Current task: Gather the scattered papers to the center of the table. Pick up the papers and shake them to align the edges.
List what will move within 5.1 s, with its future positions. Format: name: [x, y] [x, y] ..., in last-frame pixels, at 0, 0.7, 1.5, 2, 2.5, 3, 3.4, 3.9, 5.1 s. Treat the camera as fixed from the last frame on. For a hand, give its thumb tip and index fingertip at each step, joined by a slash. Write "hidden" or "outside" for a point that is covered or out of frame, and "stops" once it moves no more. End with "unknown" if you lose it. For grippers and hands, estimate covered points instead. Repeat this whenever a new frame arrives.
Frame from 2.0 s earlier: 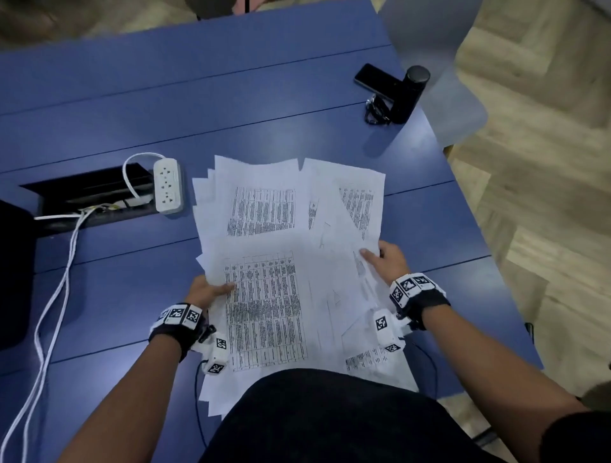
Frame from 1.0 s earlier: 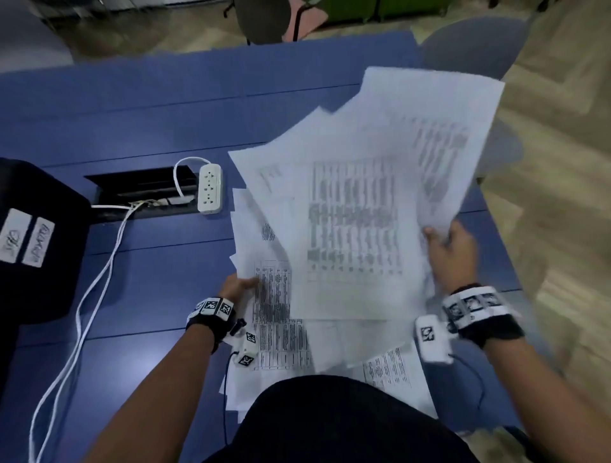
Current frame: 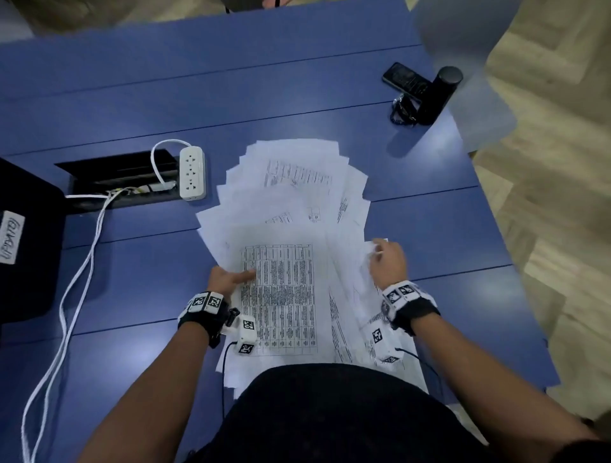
stack of printed papers: [291, 267] [273, 266] [282, 282] [307, 264] [303, 244] [307, 263] [302, 227] [299, 232] [293, 99]
printed sheet of paper: [391, 334] [387, 307] [345, 201] [298, 277] hidden hidden hidden hidden hidden
left hand: [260, 269]/[243, 279] [242, 279]/[235, 284] [254, 245]/[245, 263] [272, 238]/[262, 245] [269, 271]/[247, 284] [271, 275]/[266, 262] [259, 272]/[257, 265] [262, 258]/[254, 243] [248, 205]/[231, 189]
right hand: [372, 255]/[369, 247] [376, 280]/[404, 255] [399, 167]/[403, 159] [325, 260]/[331, 236] [388, 235]/[392, 231] [360, 231]/[360, 247] [346, 257]/[343, 234] [336, 247]/[345, 229] [346, 199]/[362, 174]

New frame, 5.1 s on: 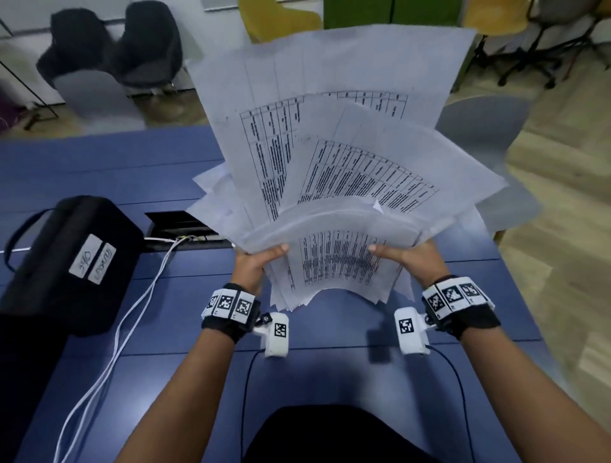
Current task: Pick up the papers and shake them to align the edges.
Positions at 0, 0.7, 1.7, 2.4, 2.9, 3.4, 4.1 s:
stack of printed papers: [334, 177] [337, 181] [344, 186] [340, 188] [331, 264] [363, 149] [328, 193]
left hand: [294, 247]/[281, 237] [298, 254]/[280, 230] [301, 263]/[290, 241] [293, 243]/[278, 223] [299, 256]/[292, 236] [307, 200]/[305, 193] [298, 241]/[286, 228]
right hand: [370, 250]/[384, 232] [366, 249]/[377, 235] [392, 209]/[405, 221] [371, 237]/[381, 222] [372, 254]/[379, 238] [379, 210]/[385, 206] [356, 240]/[361, 219]

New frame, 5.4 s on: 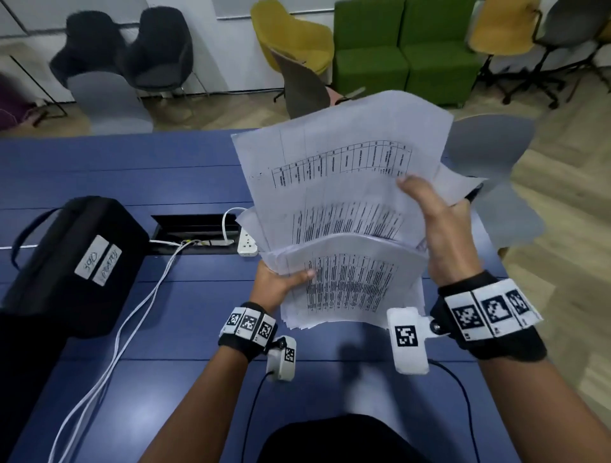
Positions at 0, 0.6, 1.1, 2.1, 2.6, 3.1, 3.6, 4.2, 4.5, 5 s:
stack of printed papers: [346, 215] [350, 266] [375, 145] [336, 209] [336, 219] [336, 261] [322, 220] [336, 202] [364, 266] [363, 351]
left hand: [311, 278]/[304, 253] [313, 283]/[308, 266] [320, 218]/[318, 211] [308, 260]/[299, 232] [308, 269]/[300, 243] [312, 265]/[306, 248] [295, 241]/[281, 223] [264, 232]/[267, 219] [254, 246]/[269, 247] [285, 329]/[287, 330]
right hand: [406, 172]/[409, 172] [382, 271]/[390, 263] [389, 208]/[397, 204] [395, 162]/[383, 176] [379, 124]/[379, 116] [377, 193]/[379, 169] [397, 276]/[383, 285] [416, 250]/[423, 242] [447, 268]/[444, 245] [425, 338]/[431, 335]

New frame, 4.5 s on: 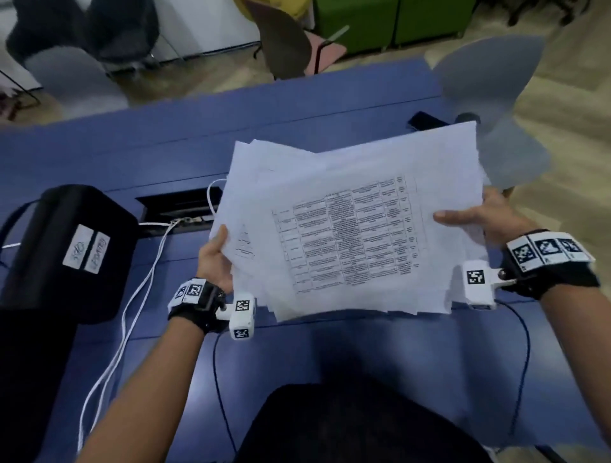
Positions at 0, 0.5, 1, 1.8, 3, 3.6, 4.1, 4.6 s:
stack of printed papers: [348, 224] [360, 308] [361, 329] [371, 195] [361, 220] [356, 213] [350, 221] [350, 197]
left hand: [229, 217]/[250, 216] [280, 296]/[282, 296] [293, 314]/[285, 315] [266, 225]/[256, 208] [292, 244]/[281, 223] [267, 222]/[274, 218] [273, 228]/[273, 222] [245, 201]/[235, 191]
right hand: [435, 216]/[433, 192] [420, 290]/[429, 285] [417, 333]/[422, 318] [445, 225]/[456, 206] [413, 241]/[422, 219] [415, 221]/[425, 204] [412, 240]/[418, 215] [421, 208]/[430, 188]

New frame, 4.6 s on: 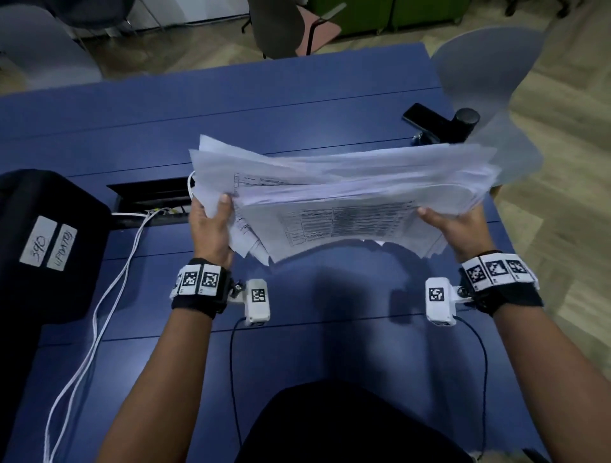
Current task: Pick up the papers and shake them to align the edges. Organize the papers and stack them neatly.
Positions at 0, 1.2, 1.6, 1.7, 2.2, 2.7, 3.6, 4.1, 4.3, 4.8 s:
stack of printed papers: [344, 199] [342, 296] [342, 288] [343, 288] [345, 294] [340, 284] [362, 193] [350, 245] [348, 237] [353, 229]
small bunch of printed sheets: hidden [281, 255] [271, 243] [263, 245] [250, 186] hidden hidden hidden hidden hidden
left hand: [228, 199]/[217, 186] [260, 259]/[247, 270] [226, 235]/[219, 244] [220, 228]/[212, 240] [173, 181]/[171, 191] [290, 274]/[264, 261] [253, 218]/[243, 193] [279, 259]/[273, 244] [279, 255]/[272, 240] [287, 244]/[269, 226]
right hand: [418, 213]/[429, 192] [410, 288]/[418, 281] [413, 288]/[419, 284] [415, 287]/[421, 284] [416, 288]/[420, 285] [397, 276]/[404, 274] [436, 217]/[448, 196] [405, 261]/[414, 241] [407, 241]/[418, 224] [410, 251]/[425, 232]

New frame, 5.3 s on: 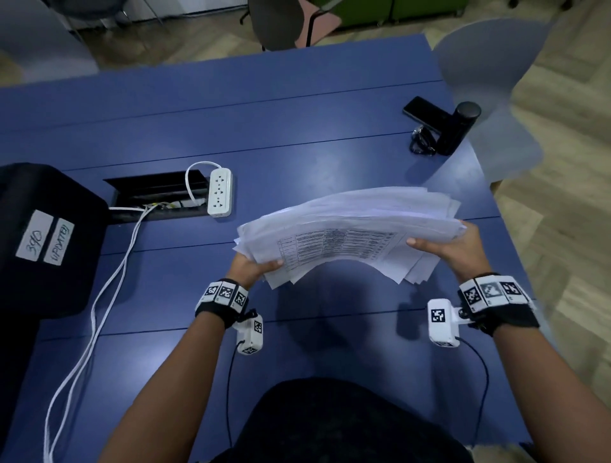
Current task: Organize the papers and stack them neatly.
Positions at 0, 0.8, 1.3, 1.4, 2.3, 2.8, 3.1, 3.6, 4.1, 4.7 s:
stack of printed papers: [348, 234] [351, 203] [356, 215] [349, 236] [358, 205] [361, 201] [353, 200] [376, 150] [363, 223] [384, 99]
left hand: [283, 264]/[274, 241] [286, 155]/[273, 83] [313, 219]/[290, 205] [313, 240]/[305, 216] [325, 213]/[312, 197] [310, 167]/[307, 175] [309, 195]/[298, 193] [319, 178]/[310, 155] [325, 246]/[312, 223] [311, 139]/[318, 156]
right hand: [408, 246]/[417, 223] [380, 201]/[401, 171] [392, 219]/[397, 193] [387, 237]/[393, 211] [387, 208]/[398, 177] [417, 157]/[423, 178] [415, 165]/[415, 163] [421, 210]/[412, 179] [385, 256]/[396, 224] [393, 153]/[412, 132]

